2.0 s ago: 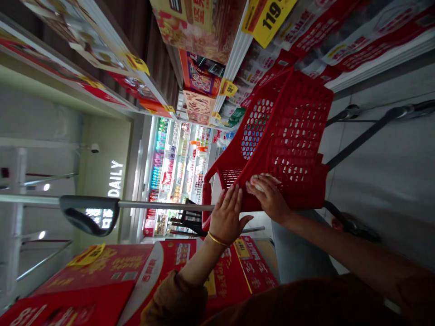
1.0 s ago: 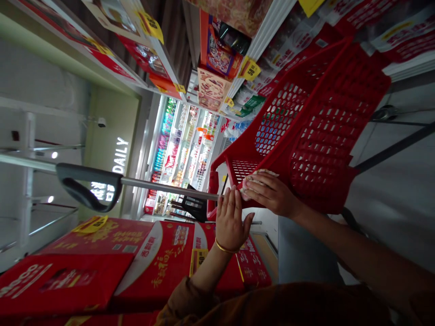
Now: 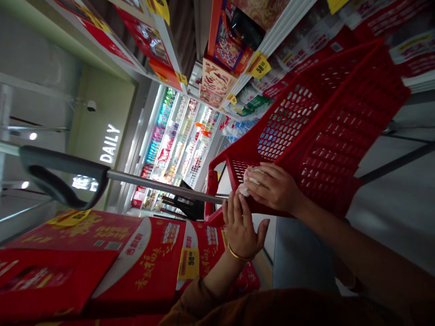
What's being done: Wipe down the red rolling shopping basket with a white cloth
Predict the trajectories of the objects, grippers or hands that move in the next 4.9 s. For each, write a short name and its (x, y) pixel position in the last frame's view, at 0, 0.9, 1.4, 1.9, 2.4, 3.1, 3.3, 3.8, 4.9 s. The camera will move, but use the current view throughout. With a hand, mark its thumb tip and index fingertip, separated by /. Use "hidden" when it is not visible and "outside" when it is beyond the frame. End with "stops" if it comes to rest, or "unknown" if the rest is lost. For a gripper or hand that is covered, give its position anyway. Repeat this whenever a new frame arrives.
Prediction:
red rolling shopping basket: (306, 136) (255, 163) (251, 177) (245, 197) (253, 206) (264, 212) (259, 213) (264, 211) (266, 194)
white cloth: (247, 184) (255, 182) (254, 190) (234, 205) (242, 198) (259, 208) (244, 207) (254, 205) (271, 205)
left hand: (266, 219)/(243, 195) (272, 220)/(242, 196) (258, 224)/(239, 201) (250, 237)/(225, 206) (237, 227)/(230, 191) (241, 223)/(235, 191) (241, 232)/(233, 195) (243, 227)/(235, 198) (250, 225)/(249, 200)
right hand: (251, 190)/(243, 185) (258, 183)/(253, 177) (257, 194)/(253, 184) (241, 213)/(228, 203) (241, 205)/(238, 193) (262, 210)/(256, 199) (245, 210)/(240, 198) (260, 211)/(250, 197) (279, 209)/(263, 195)

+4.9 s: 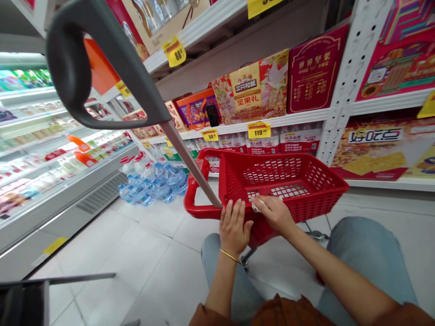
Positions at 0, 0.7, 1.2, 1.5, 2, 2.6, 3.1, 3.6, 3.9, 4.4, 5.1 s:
red rolling shopping basket: (268, 187) (267, 187) (264, 189) (262, 190) (260, 189) (258, 189) (257, 189) (255, 188) (253, 188) (252, 189) (249, 189)
white cloth: (256, 206) (262, 202) (260, 206) (253, 209) (253, 205) (256, 206) (263, 208) (255, 208) (258, 210) (268, 209) (264, 209)
left hand: (250, 221)/(244, 202) (248, 220)/(244, 203) (240, 218)/(237, 203) (240, 216)/(232, 200) (252, 217)/(247, 200) (252, 217)/(248, 201) (247, 216)/(247, 202) (248, 217)/(246, 203) (247, 218)/(245, 204) (246, 220)/(244, 205) (265, 220)/(259, 203)
right hand: (260, 208)/(251, 199) (254, 210)/(246, 201) (264, 208)/(256, 199) (255, 211)/(249, 202) (258, 212)/(249, 203) (260, 213)/(251, 203) (267, 212)/(258, 203) (257, 214)/(249, 204) (262, 213)/(253, 204) (272, 213)/(263, 204) (268, 214)/(260, 204)

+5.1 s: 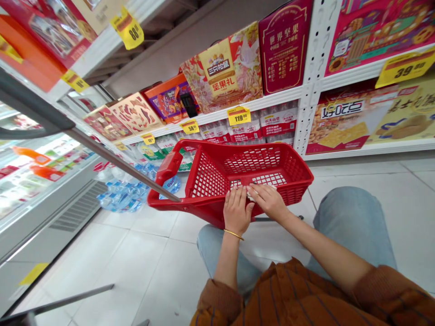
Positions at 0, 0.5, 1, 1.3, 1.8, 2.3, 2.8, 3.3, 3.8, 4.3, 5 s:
red rolling shopping basket: (235, 176) (234, 175) (232, 175) (231, 176) (230, 177) (227, 178) (226, 178) (223, 178) (221, 177) stops
white cloth: (251, 193) (262, 193) (253, 191) (257, 191) (262, 191) (253, 196) (267, 194) (255, 197) (256, 197) (270, 196) (267, 197)
left hand: (253, 203)/(246, 187) (251, 202)/(247, 188) (249, 203)/(246, 190) (249, 203)/(247, 190) (248, 203)/(246, 191) (245, 206)/(243, 192) (244, 207)/(242, 193) (239, 203)/(232, 190) (259, 205)/(252, 188) (258, 204)/(252, 189) (254, 204)/(252, 193)
right hand: (255, 197)/(247, 188) (265, 193)/(258, 186) (252, 193)/(250, 183) (257, 193)/(254, 186) (261, 193)/(258, 187) (257, 195)/(250, 189) (270, 193)/(263, 187) (257, 197)/(253, 191) (260, 197)/(254, 190) (274, 195)/(267, 190) (270, 196)/(262, 190)

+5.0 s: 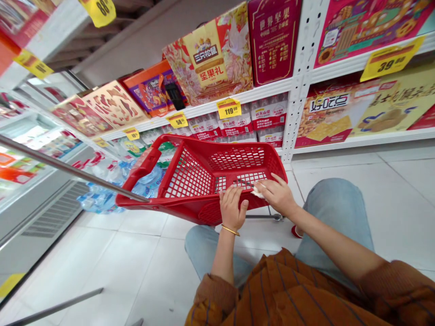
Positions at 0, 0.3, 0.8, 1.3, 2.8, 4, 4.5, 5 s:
white cloth: (258, 192) (267, 190) (255, 193) (269, 191) (256, 201) (262, 202) (261, 203) (265, 199)
left hand: (245, 200)/(243, 188) (245, 199)/(244, 189) (244, 200)/(243, 190) (246, 201)/(243, 189) (252, 204)/(250, 193) (250, 206)/(249, 196) stops
right hand: (261, 191)/(253, 185) (269, 190)/(263, 183) (258, 192)/(249, 185) (268, 191)/(264, 184) (262, 205)/(251, 198) (267, 202)/(257, 196) (262, 205)/(253, 197) (266, 200)/(258, 196)

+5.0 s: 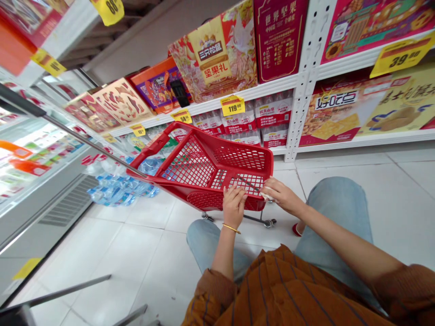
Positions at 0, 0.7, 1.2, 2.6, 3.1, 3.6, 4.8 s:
red rolling shopping basket: (209, 168) (212, 166) (215, 161) (244, 150) (251, 151) (252, 153) (255, 153)
white cloth: (266, 195) (259, 194) (260, 185) (258, 183) (262, 188) (261, 187) (267, 183)
left hand: (245, 195)/(248, 191) (255, 200)/(256, 185) (257, 189)/(258, 177) (252, 184)/(269, 176) (251, 190)/(271, 178) (250, 191)/(269, 179) (256, 184)/(268, 178)
right hand: (266, 196)/(259, 192) (261, 200)/(254, 189) (259, 188)/(258, 175) (251, 189)/(253, 182) (257, 195)/(261, 186) (257, 196)/(262, 186) (262, 190)/(269, 180)

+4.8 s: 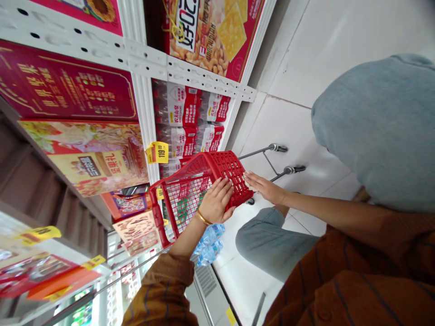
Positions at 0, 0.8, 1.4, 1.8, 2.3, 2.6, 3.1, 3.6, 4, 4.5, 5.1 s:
white cloth: (248, 180) (237, 170) (242, 191) (237, 173) (234, 176) (238, 186) (232, 175) (229, 181) (237, 190) (237, 177) (221, 158)
left hand: (235, 209)/(237, 188) (237, 207)/(243, 193) (235, 206)/(238, 190) (236, 205)/(235, 188) (235, 208)/(235, 190) (234, 208)/(234, 190) (233, 210)/(231, 194) (234, 211)/(232, 194) (232, 210)/(230, 193) (229, 201)/(227, 184) (225, 193)/(217, 170)
right hand: (254, 188)/(243, 180) (239, 175)/(231, 164) (248, 199)/(238, 191) (240, 181)/(233, 169) (238, 182)/(228, 174) (244, 194)/(232, 187) (234, 183)/(228, 168) (232, 189)/(221, 180) (243, 203)/(230, 197) (240, 188)/(234, 179) (221, 161)/(215, 155)

